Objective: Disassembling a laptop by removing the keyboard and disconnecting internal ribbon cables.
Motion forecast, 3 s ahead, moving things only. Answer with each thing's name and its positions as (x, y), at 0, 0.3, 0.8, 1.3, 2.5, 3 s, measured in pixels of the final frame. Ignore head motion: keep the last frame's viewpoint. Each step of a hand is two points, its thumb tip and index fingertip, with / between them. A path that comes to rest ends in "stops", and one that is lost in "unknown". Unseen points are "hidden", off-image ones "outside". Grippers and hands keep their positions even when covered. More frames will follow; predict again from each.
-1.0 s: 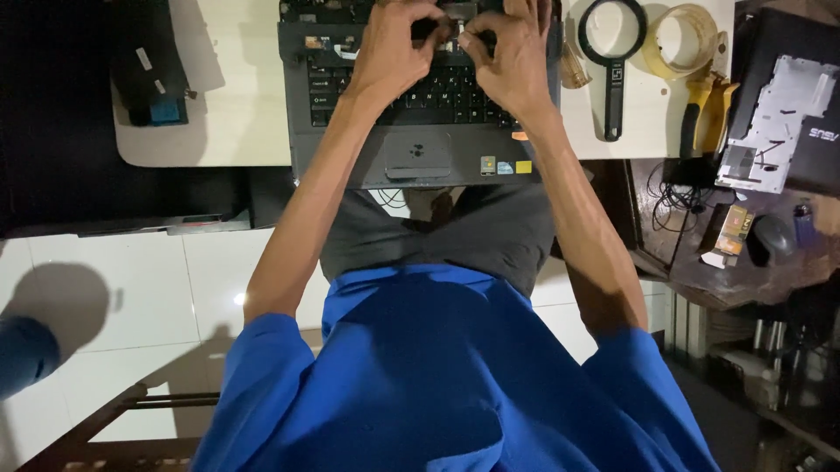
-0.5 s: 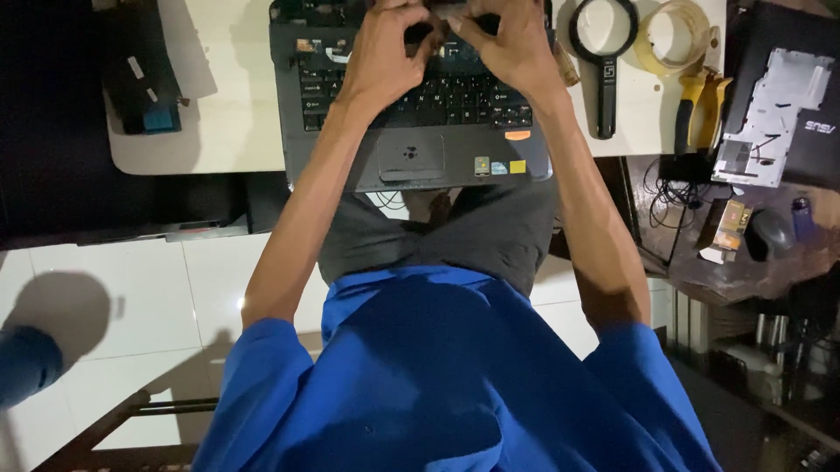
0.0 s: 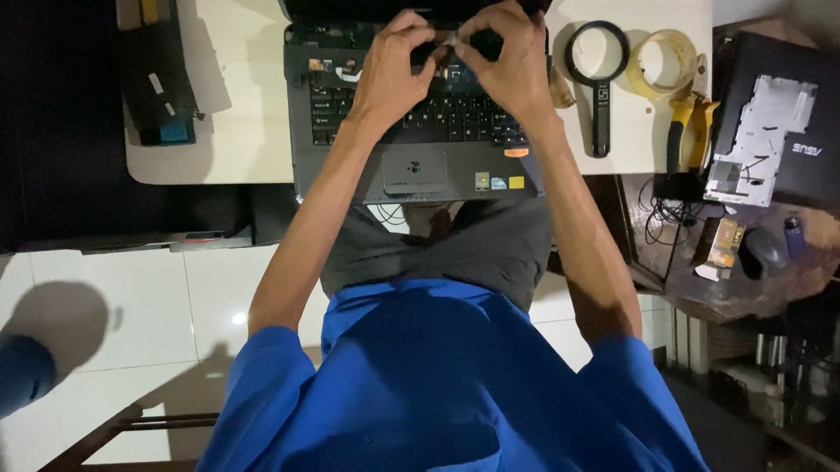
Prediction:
white ribbon cable: (449, 41) (446, 45) (447, 39) (443, 41) (427, 75) (432, 84)
left hand: (435, 53)/(439, 42) (436, 51)/(438, 37) (436, 50)/(438, 41) (439, 50)/(441, 41) (409, 23)/outside (431, 78)/(418, 6)
right hand: (459, 41)/(464, 38) (451, 49)/(451, 43) (452, 43)/(454, 29) (456, 34)/(456, 34) (466, 100)/(485, 60) (479, 120)/(502, 83)

